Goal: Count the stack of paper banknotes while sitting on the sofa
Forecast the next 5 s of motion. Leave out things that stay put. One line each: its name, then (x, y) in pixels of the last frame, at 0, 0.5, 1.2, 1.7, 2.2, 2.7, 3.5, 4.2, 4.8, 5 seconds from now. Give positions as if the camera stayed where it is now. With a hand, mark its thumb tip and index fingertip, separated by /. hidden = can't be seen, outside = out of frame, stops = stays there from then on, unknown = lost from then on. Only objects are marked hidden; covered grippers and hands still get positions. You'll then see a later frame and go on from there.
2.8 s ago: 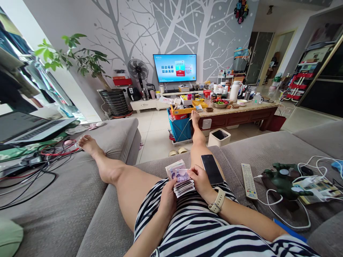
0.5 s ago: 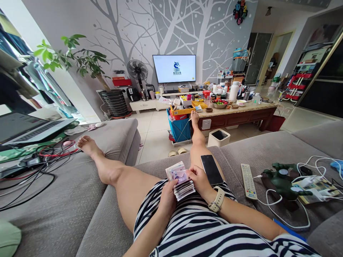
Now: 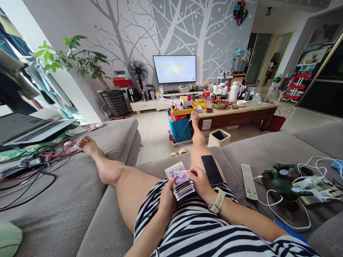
left hand: (176, 178)/(181, 174) (175, 179)/(179, 175) (176, 178)/(178, 180) (177, 179)/(179, 179) (177, 178)/(181, 177) (179, 179)/(182, 179) (177, 178)/(181, 177) (176, 178)/(180, 176) (178, 179)/(181, 177) (179, 180)/(180, 181)

